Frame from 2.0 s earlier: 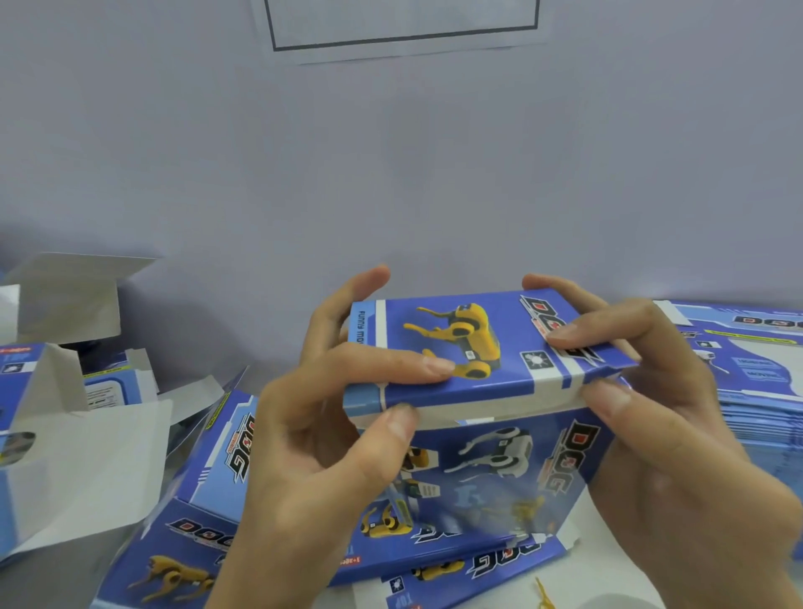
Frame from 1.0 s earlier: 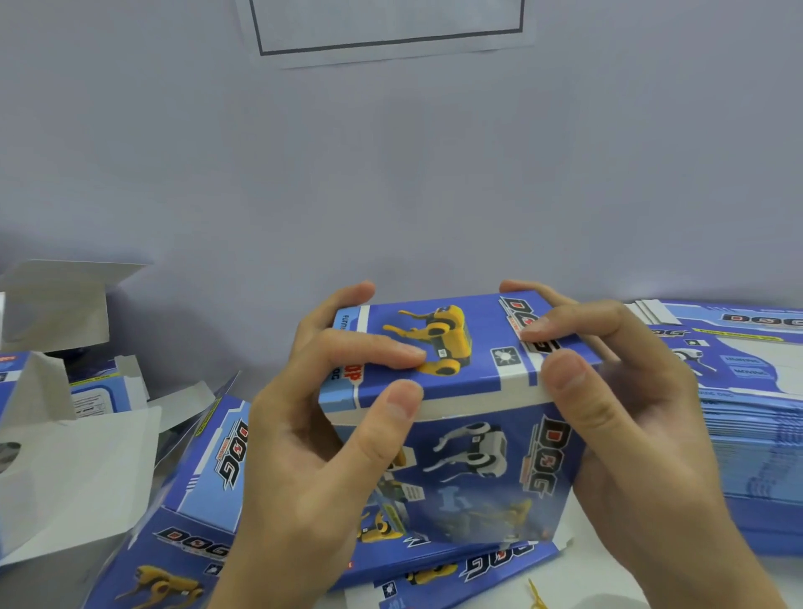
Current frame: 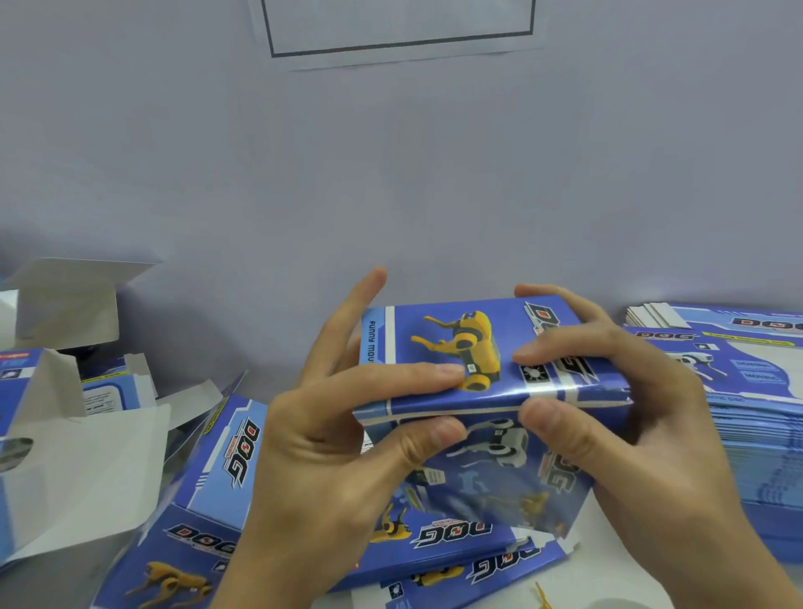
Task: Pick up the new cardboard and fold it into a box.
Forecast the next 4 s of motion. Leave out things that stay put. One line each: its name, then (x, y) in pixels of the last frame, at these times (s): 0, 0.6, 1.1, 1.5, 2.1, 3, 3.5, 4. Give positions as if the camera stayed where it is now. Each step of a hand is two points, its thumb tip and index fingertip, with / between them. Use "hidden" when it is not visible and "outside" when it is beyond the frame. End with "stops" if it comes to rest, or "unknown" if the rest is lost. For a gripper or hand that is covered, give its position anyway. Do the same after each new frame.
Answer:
blue toy dog cardboard box: (492, 408) (482, 412) (494, 415) (458, 404) (507, 335) (474, 520) (475, 526) (482, 537)
left hand: (479, 426)/(471, 369) (431, 391)/(460, 372) (439, 381)/(489, 383) (455, 419)/(434, 338) (445, 394)/(431, 373) (424, 402)/(398, 356) (405, 394)/(439, 431) (405, 395)/(411, 358)
right hand: (520, 424)/(521, 363) (541, 386)/(519, 361) (526, 401)/(514, 359) (533, 356)/(557, 286) (536, 358)/(516, 341) (514, 437)/(509, 374) (536, 384)/(489, 402) (538, 397)/(515, 368)

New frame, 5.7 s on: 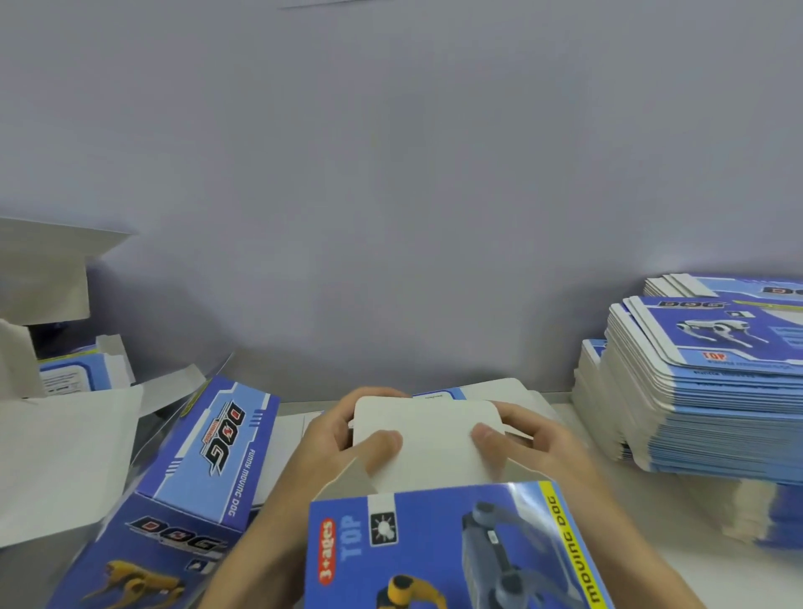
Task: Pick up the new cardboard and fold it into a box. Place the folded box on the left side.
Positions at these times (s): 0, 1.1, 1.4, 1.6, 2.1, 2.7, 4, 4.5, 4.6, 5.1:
blue toy dog cardboard box: (452, 552) (485, 484) (401, 410) (473, 430) hidden hidden hidden hidden hidden hidden
blue toy dog cardboard box: (458, 394) (458, 394) (458, 394) (458, 394) (458, 394) (421, 475) (341, 265) (526, 301) (508, 306) (468, 311)
right hand: (475, 430)/(455, 422) (578, 385)/(581, 362) (599, 395)/(570, 373) (546, 410)/(486, 389) (498, 432)/(474, 416) (503, 431)/(479, 418) (533, 412)/(521, 396) (582, 348)/(599, 288) (615, 343)/(624, 287) (556, 348)/(573, 274)

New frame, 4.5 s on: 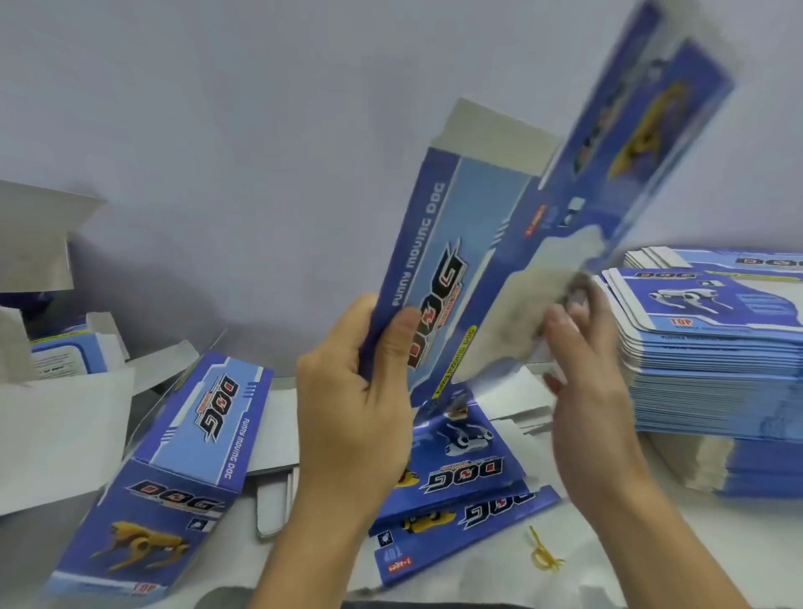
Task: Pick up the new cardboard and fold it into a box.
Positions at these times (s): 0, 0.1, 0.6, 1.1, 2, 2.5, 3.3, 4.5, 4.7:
blue toy dog cardboard box: (502, 270) (480, 272) (445, 280) (440, 312) (509, 311) (555, 310) (521, 336) (452, 447) (453, 449)
left hand: (410, 300)/(436, 305) (385, 284)/(420, 288) (452, 326)/(364, 259) (509, 360)/(394, 262) unknown
right hand: (554, 313)/(574, 258) (584, 308)/(599, 257) (528, 313)/(549, 244) (491, 319)/(513, 246) unknown

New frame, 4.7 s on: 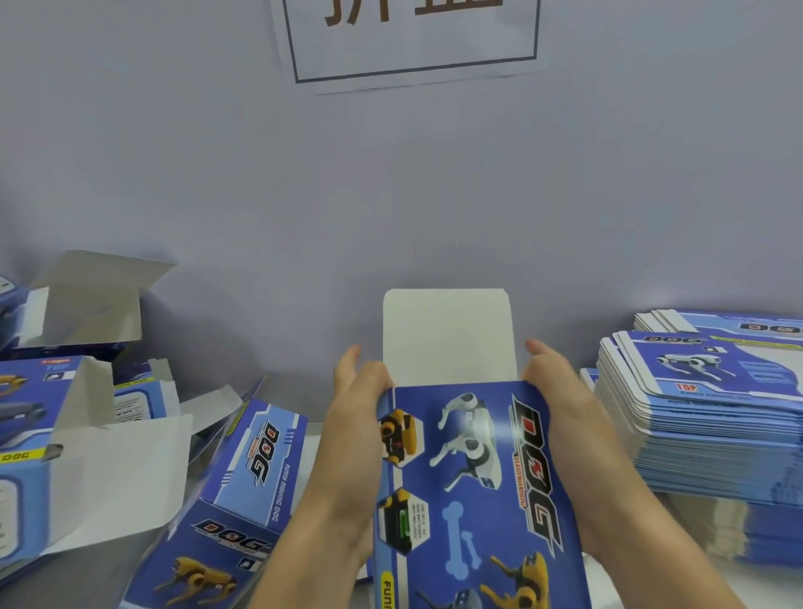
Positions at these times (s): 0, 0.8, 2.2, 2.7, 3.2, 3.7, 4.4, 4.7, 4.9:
blue toy dog cardboard box: (477, 502) (512, 486) (529, 551) (530, 551) (518, 492) (499, 478) (483, 491) (484, 481) (482, 476)
left hand: (393, 359)/(402, 337) (381, 353)/(416, 346) (435, 416)/(435, 403) (433, 417)/(441, 402) (464, 381)/(443, 330) (404, 315)/(420, 357) (368, 355)/(424, 360) (407, 349)/(409, 330) (406, 351)/(410, 325)
right hand: (506, 391)/(483, 361) (532, 350)/(539, 290) (497, 413)/(478, 391) (498, 427)/(477, 402) (590, 333)/(568, 328) (509, 294)/(511, 383) (567, 315)/(510, 353) (529, 345)/(497, 340) (534, 331)/(505, 330)

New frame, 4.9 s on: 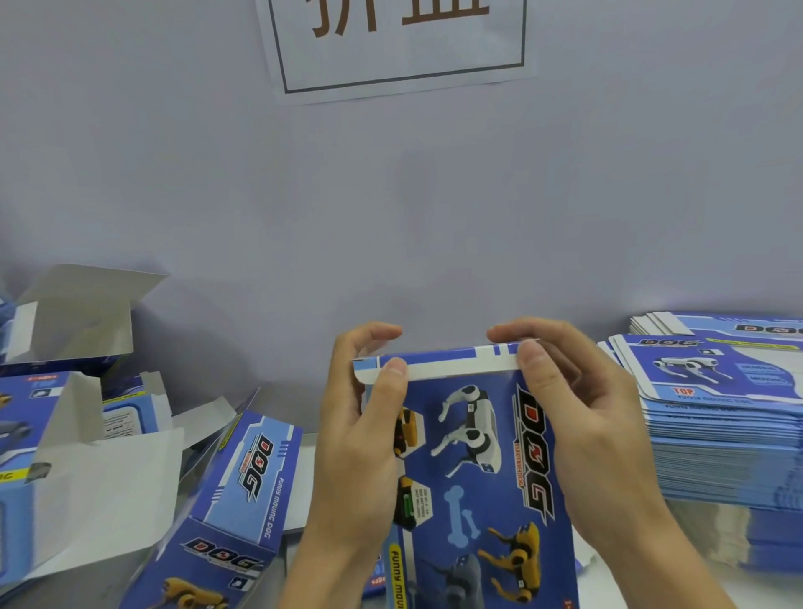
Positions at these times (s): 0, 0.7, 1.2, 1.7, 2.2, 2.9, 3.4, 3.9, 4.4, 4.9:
blue toy dog cardboard box: (474, 490) (473, 496) (478, 498) (468, 499) (385, 368) (494, 370) (433, 502) (454, 504) (465, 515) (468, 515)
left hand: (395, 362)/(400, 334) (409, 367)/(422, 367) (463, 396)/(448, 365) (466, 393)/(442, 364) (278, 374)/(263, 388) (435, 419)/(429, 407) (389, 367)/(359, 328) (393, 377)/(387, 361) (384, 384)/(373, 362) (384, 383)/(392, 360)
right hand: (525, 339)/(497, 338) (538, 364)/(519, 371) (525, 372)/(504, 357) (504, 386)/(498, 349) (431, 385)/(441, 453) (541, 350)/(617, 330) (468, 424)/(492, 325) (481, 392)/(483, 341) (477, 414)/(477, 345) (478, 417)/(478, 352)

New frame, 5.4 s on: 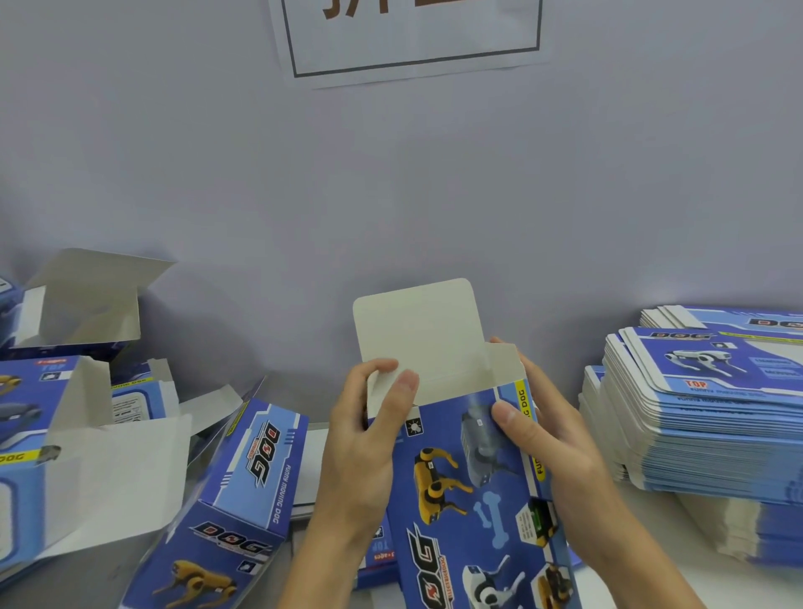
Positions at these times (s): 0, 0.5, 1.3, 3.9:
blue toy dog cardboard box: (477, 509) (481, 517) (483, 517) (203, 177)
left hand: (424, 372)/(410, 367) (409, 384)/(426, 372) (365, 356)/(396, 366) (252, 352)/(238, 265)
right hand: (495, 411)/(484, 347) (516, 391)/(486, 396) (487, 382)/(489, 326) (487, 439)/(463, 434)

